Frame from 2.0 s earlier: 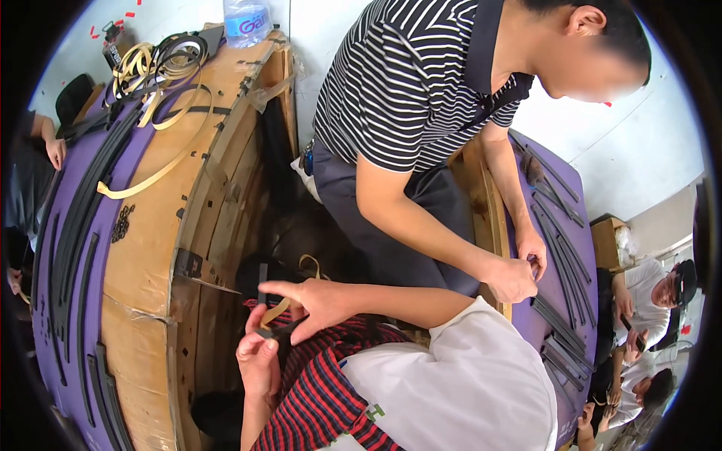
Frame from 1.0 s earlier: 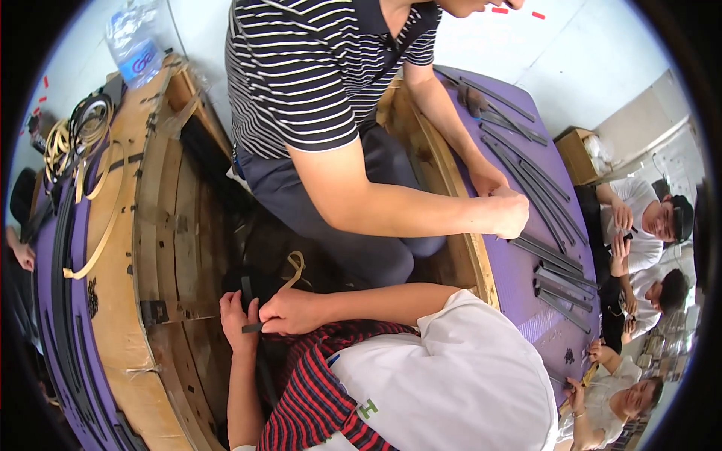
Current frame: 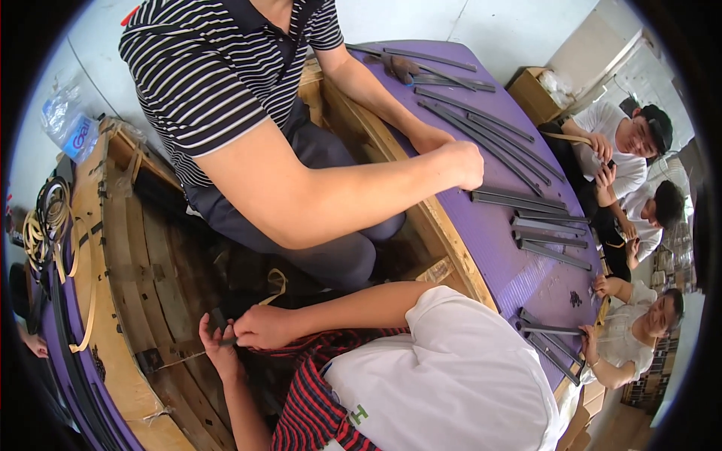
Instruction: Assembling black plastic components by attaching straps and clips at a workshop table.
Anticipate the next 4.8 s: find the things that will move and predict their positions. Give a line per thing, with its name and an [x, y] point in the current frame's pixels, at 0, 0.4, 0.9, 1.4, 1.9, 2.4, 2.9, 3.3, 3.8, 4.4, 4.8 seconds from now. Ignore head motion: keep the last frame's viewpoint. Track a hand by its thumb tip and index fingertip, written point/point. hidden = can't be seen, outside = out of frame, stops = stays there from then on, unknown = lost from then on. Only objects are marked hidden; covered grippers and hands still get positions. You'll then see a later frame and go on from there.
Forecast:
long black plastic channel bar: [218, 324] [218, 340] [220, 332] [214, 327] [217, 322] [217, 323] [221, 323] [224, 327] [238, 360] [204, 360] [212, 367]
tan and black strap with clip: [274, 292] [278, 292] [277, 290] [258, 295] [256, 293] [255, 292] [255, 292] [255, 297] [240, 304] hidden hidden
left hand: [227, 326]/[210, 316] [226, 342]/[228, 331] [220, 338]/[224, 330] [218, 337]/[223, 331] [221, 329]/[227, 325] [220, 331]/[226, 328] [227, 330]/[232, 327] [227, 335]/[234, 332] [226, 335]/[230, 326] [219, 369]/[215, 360] [222, 375]/[214, 368]
right hand: [243, 343]/[250, 342] [234, 338]/[231, 345] [231, 341]/[237, 345] [271, 341]/[255, 323] [483, 141]/[486, 137] [478, 145]/[479, 143] [478, 144]/[479, 145] [483, 149]/[488, 148] [411, 111]/[403, 107] [227, 362]/[195, 357] [230, 359]/[219, 360]

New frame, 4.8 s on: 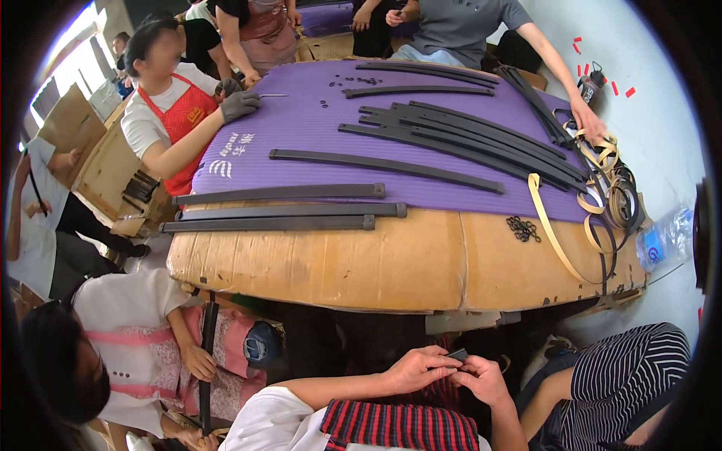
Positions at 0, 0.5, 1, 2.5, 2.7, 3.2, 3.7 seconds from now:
long black plastic channel bar: [456, 356] [469, 363] [465, 375] [469, 358] [468, 357] [465, 360] [464, 380]
left hand: [450, 372]/[458, 363] [458, 378]/[468, 372] [462, 384]/[467, 343] [469, 361]/[470, 357] [470, 359]/[469, 355] [467, 360]/[468, 360] [468, 374]/[461, 385]
right hand: [453, 377]/[453, 359] [463, 392]/[468, 365] [484, 401]/[478, 404] [470, 389]/[469, 392] [470, 388]/[469, 391] [469, 390]/[468, 391] [467, 381]/[465, 385]

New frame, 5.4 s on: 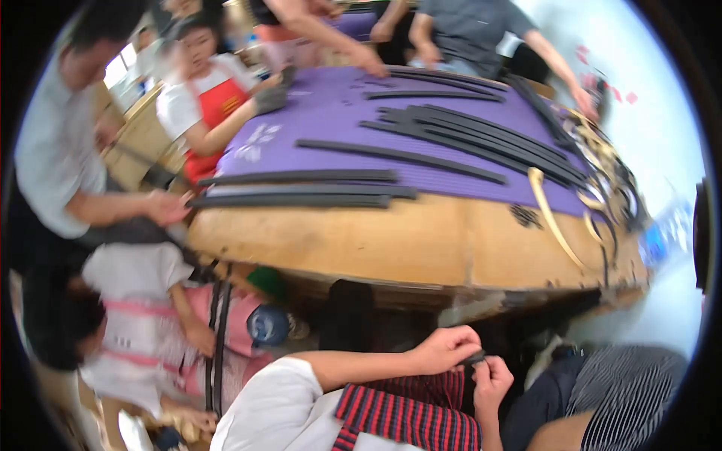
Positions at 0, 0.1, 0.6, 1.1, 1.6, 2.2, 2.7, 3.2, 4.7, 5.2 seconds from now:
long black plastic channel bar: [473, 357] [476, 360] [473, 359] [470, 358] [468, 361] [461, 343] [454, 341] [451, 343] [456, 341] [456, 347]
tan and black strap with clip: hidden hidden hidden hidden hidden [510, 359] [506, 357] [504, 356] [492, 350] [484, 356]
left hand: [477, 346]/[476, 350] [481, 352]/[481, 354] [477, 371]/[479, 350] [474, 369]/[474, 352] [471, 372]/[473, 357] [458, 349]/[463, 338] [456, 362]/[462, 339] [460, 361]/[454, 338] [470, 356]/[469, 345] [469, 358]/[465, 346]
right hand: [480, 360]/[477, 366] [485, 361]/[481, 367] [488, 356]/[483, 364] [486, 355]/[481, 361] [481, 361]/[477, 363] [470, 352]/[469, 353] [460, 351]/[462, 351] [460, 353]/[460, 355] [565, 410]/[564, 420] unknown

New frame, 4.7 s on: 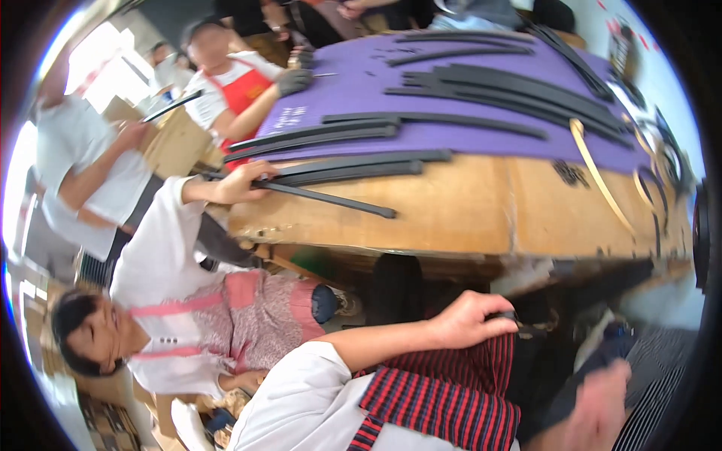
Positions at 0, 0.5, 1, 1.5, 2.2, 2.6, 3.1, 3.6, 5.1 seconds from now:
long black plastic channel bar: [501, 316] [501, 322] [499, 325] [499, 322] [495, 322] [499, 327] [515, 327] [512, 313] [418, 247]
tan and black strap with clip: [538, 327] [529, 333] [529, 334] [533, 330] hidden hidden [530, 329] [519, 351] [543, 345]
left hand: [514, 333]/[514, 320] [514, 335]/[511, 321] [512, 337]/[509, 323] [504, 334]/[504, 319] [507, 331]/[506, 314] [514, 335]/[511, 316] [521, 335]/[536, 288] [512, 327]/[525, 285] [341, 218]/[353, 208]

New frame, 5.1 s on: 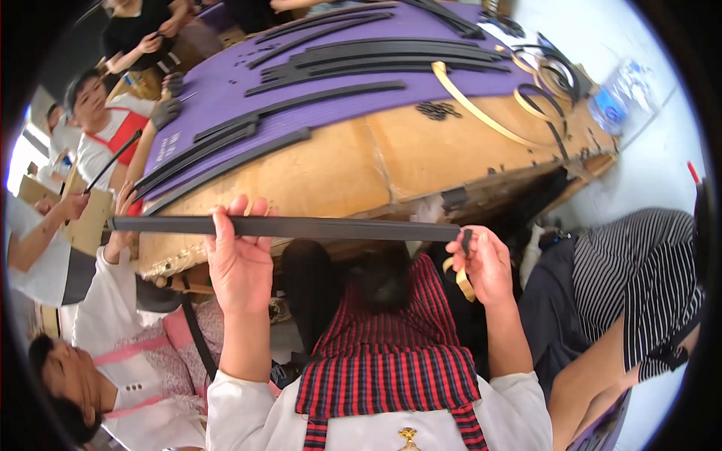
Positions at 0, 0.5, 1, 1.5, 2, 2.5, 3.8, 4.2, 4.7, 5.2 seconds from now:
long black plastic channel bar: [288, 227] [346, 291] [377, 299] [408, 232] [411, 245] [414, 244] [408, 265] [413, 270] [405, 266] [398, 268]
tan and black strap with clip: [463, 280] [479, 290] [479, 286] [445, 293] [425, 281] [424, 294] [431, 288] [436, 284] [442, 280] [448, 276]
left hand: [213, 224]/[221, 211] [324, 288]/[335, 283] [396, 294]/[394, 278] [413, 255]/[404, 242] [411, 277]/[417, 250] [412, 275]/[415, 251] [410, 291]/[415, 258] [410, 294]/[415, 260] [404, 293]/[409, 261] [402, 292]/[402, 262]
right hand: [480, 235]/[461, 234] [482, 251]/[480, 252] [476, 251]/[476, 250] [457, 266]/[449, 249] [426, 279]/[421, 247] [420, 287]/[413, 252] [436, 283]/[436, 263] [427, 290]/[426, 275] [412, 283]/[400, 267] [454, 289]/[451, 291]

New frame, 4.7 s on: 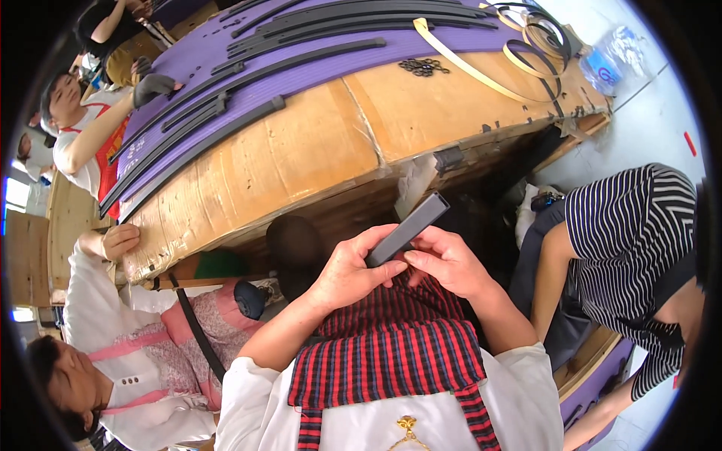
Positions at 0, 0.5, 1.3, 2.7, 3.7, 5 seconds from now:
long black plastic channel bar: [400, 236] [393, 238] [416, 206] [415, 219] [400, 225] [384, 228]
tan and black strap with clip: [441, 247] [446, 241] [436, 218] [428, 219] [425, 212] [417, 227]
left hand: [402, 266]/[404, 230] [400, 265]/[396, 231] [409, 206]/[421, 202] [409, 208]/[417, 230] [415, 244]/[408, 211] [394, 254]/[391, 216]
right hand: [409, 253]/[395, 237] [455, 255]/[451, 258] [438, 223]/[437, 230] [425, 226]/[431, 227] [412, 225]/[426, 227] [407, 241]/[416, 240]

